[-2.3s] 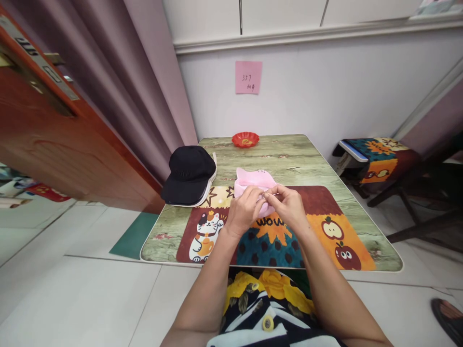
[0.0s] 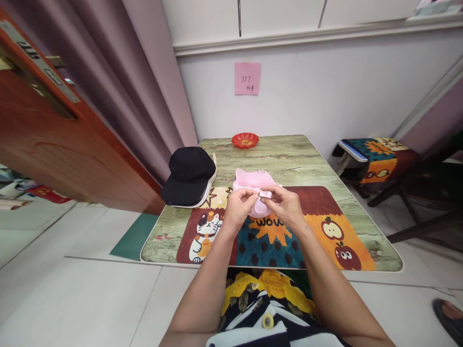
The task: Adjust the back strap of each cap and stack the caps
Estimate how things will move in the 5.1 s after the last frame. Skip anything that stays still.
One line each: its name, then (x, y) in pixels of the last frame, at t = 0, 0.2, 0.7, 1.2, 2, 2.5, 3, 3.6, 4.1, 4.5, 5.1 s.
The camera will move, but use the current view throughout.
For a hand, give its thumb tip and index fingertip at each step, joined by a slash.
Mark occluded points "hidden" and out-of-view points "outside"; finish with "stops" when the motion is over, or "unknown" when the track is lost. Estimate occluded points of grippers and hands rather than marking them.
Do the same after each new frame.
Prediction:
left hand: (261, 195)/(258, 197) (262, 196)/(258, 198) (260, 199)/(255, 205) (258, 198)/(255, 202) (256, 193)/(253, 199) (251, 191)/(248, 196) (244, 192)/(244, 198) (248, 197)/(253, 196) (250, 197)/(250, 192) (251, 198)/(250, 197) (253, 196)/(252, 199)

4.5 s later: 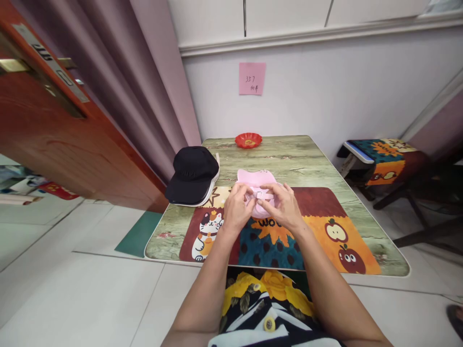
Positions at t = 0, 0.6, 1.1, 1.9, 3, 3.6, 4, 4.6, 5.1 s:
pink baseball cap: (258, 191) (258, 189) (258, 190) (259, 190) (258, 192) (261, 194) (260, 194) (258, 197) (264, 203)
left hand: (254, 198)/(253, 197) (256, 196)/(254, 199) (250, 196)/(253, 187) (260, 199)/(262, 194) (246, 190)/(252, 194) (225, 197)/(228, 181) (236, 197)/(236, 179) (232, 185)/(227, 182) (231, 185)/(240, 184)
right hand: (260, 200)/(260, 190) (259, 200)/(259, 194) (259, 200)/(258, 193) (269, 193)/(267, 197) (270, 192)/(265, 196) (290, 199)/(282, 184) (287, 200)/(278, 190) (285, 191)/(287, 185) (289, 186)/(291, 186)

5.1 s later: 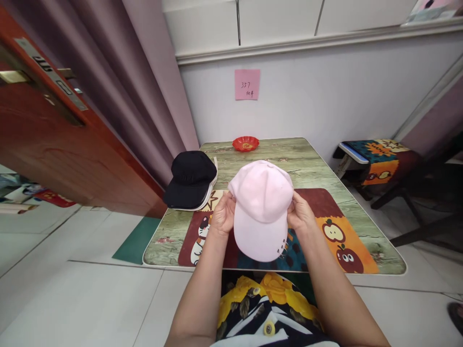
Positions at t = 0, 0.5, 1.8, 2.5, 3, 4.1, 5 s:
pink baseball cap: (262, 205) (254, 193) (303, 160) (304, 152) (298, 154) stops
black baseball cap: (190, 178) (190, 178) (190, 178) (190, 178) (190, 178) (192, 176) (189, 160)
left hand: (228, 188)/(238, 187) (234, 186)/(238, 187) (253, 205)/(253, 205) (253, 205)/(253, 206) (248, 205)/(245, 199) (188, 170)/(183, 173) (166, 150)/(169, 156)
right hand: (286, 188)/(288, 188) (273, 205)/(272, 201) (314, 180)/(323, 181) (321, 182)/(327, 186) (331, 189)/(350, 186) (327, 189)/(329, 188) (328, 188)/(333, 185)

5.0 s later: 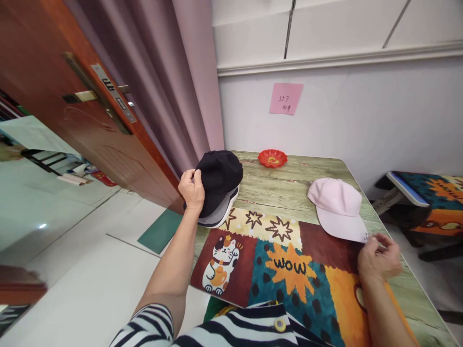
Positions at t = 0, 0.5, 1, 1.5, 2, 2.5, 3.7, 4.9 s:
black baseball cap: (217, 179) (280, 205) (298, 229) (291, 211) (281, 221) (286, 228) stops
left hand: (198, 170)/(200, 175) (256, 190)/(257, 198) unknown
right hand: (371, 239)/(377, 234) (310, 201)/(290, 191) (333, 200)/(305, 196) (325, 201)/(323, 196) (311, 225)/(302, 219) (285, 222)/(287, 223) (290, 210)/(290, 217) (289, 208)/(287, 216)

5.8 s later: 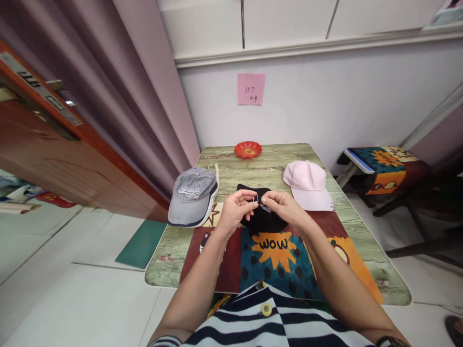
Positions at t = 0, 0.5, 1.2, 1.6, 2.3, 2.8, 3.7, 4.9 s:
black baseball cap: (263, 212) (263, 212) (260, 217) (259, 224) (264, 226) (264, 226) (269, 232) (267, 234)
left hand: (260, 204)/(256, 196) (263, 207)/(258, 198) (260, 209)/(251, 203) (257, 209)/(254, 210) (249, 216)/(244, 219) (261, 221)/(263, 221) (272, 231)/(267, 228) (273, 228)/(265, 219)
right hand: (262, 200)/(265, 208) (261, 198)/(263, 205) (261, 204)/(262, 208) (255, 216)/(252, 204) (291, 216)/(285, 208) (269, 231)/(264, 227) (281, 226)/(281, 226) (272, 222)/(269, 221)

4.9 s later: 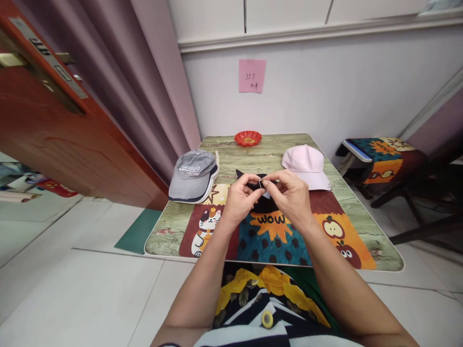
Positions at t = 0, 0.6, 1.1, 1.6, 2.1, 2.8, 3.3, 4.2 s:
left hand: (268, 189)/(261, 184) (262, 187)/(264, 180) (261, 188)/(264, 180) (260, 189)/(264, 182) (259, 192)/(265, 185) (256, 189)/(258, 180) (260, 189)/(258, 193) (247, 186)/(244, 190)
right hand: (266, 181)/(264, 183) (268, 179)/(269, 180) (268, 180)/(269, 183) (268, 184)/(266, 185) (263, 186)/(265, 188) (259, 185)/(258, 180) (259, 188)/(257, 184) (259, 191)/(258, 184)

